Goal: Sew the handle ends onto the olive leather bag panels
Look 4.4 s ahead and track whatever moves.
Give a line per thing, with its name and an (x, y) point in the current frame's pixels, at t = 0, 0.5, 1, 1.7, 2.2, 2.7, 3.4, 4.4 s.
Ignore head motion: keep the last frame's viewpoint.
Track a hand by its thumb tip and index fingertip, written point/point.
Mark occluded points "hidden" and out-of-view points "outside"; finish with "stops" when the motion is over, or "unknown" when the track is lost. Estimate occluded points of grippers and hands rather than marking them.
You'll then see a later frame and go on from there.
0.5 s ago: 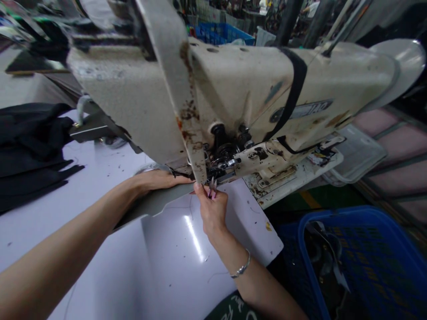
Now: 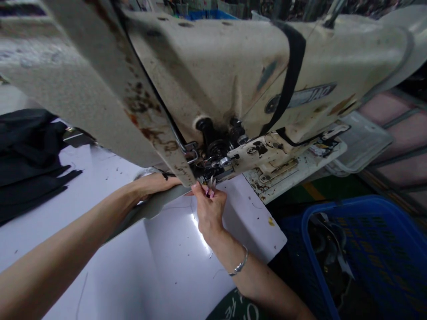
olive leather panel with wrapped handle: (152, 205) (148, 211) (166, 234) (216, 224) (218, 220) (207, 225) (210, 222) (209, 218)
pink thread snips: (210, 189) (208, 188) (211, 187) (217, 185) (222, 183) (226, 187) (230, 193) (232, 189)

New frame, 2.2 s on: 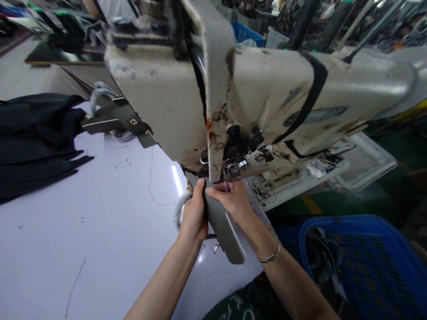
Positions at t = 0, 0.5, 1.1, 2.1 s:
olive leather panel with wrapped handle: (220, 220) (210, 224) (212, 222) (213, 218)
pink thread snips: (228, 185) (232, 189) (234, 196) (237, 192)
left hand: (205, 180)/(212, 182) (187, 225)/(183, 211) (208, 202)/(205, 201) (205, 185)/(204, 186)
right hand: (207, 190)/(209, 194) (208, 196)/(206, 200) (213, 201)/(213, 196) (217, 199)/(226, 210)

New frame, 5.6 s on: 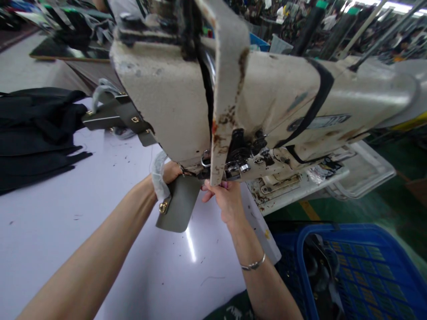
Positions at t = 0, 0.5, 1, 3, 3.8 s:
olive leather panel with wrapped handle: (181, 188) (184, 187) (185, 189) (192, 194) (192, 194)
pink thread snips: (224, 184) (223, 183) hidden (224, 187) (221, 194)

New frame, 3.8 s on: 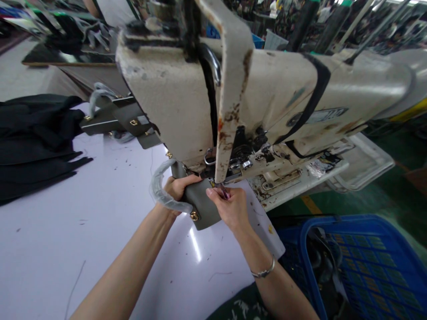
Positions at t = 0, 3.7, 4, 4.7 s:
olive leather panel with wrapped handle: (195, 193) (195, 187) (192, 184) (190, 181)
pink thread snips: (223, 192) (231, 183) (230, 188) (230, 199)
right hand: (210, 190)/(221, 207) (212, 188)/(223, 194) unknown

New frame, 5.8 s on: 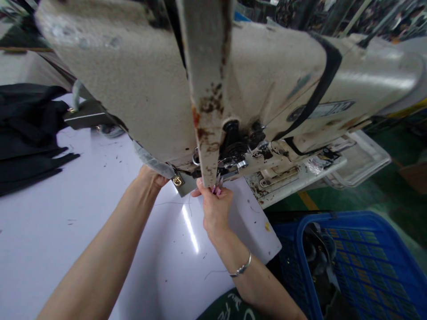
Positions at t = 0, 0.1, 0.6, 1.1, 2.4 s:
olive leather panel with wrapped handle: (175, 172) (176, 174) (164, 167) (151, 166) (155, 210)
pink thread snips: (218, 188) (215, 190) (209, 191) (212, 190) (222, 188)
left hand: (168, 139)/(173, 137) (169, 139)/(176, 136) (173, 133)/(177, 132) (168, 160)/(163, 157) (193, 233)/(188, 226)
right hand: (201, 179)/(194, 193) (198, 181)/(196, 199) (196, 182)/(195, 201) (198, 181)/(197, 195) (208, 186)/(215, 201)

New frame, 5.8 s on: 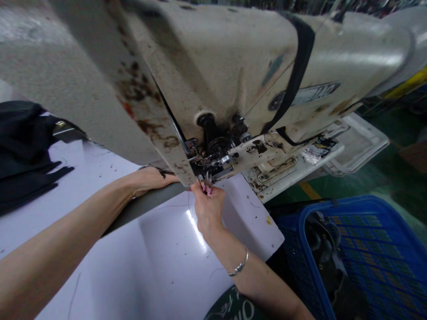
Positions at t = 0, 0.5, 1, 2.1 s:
olive leather panel with wrapped handle: (147, 203) (139, 216) (160, 239) (215, 221)
pink thread snips: (207, 188) (207, 186) (210, 186) (222, 179)
right hand: (192, 178)/(189, 193) (191, 178)/(187, 191) (193, 178)/(193, 193) (197, 181)/(206, 188)

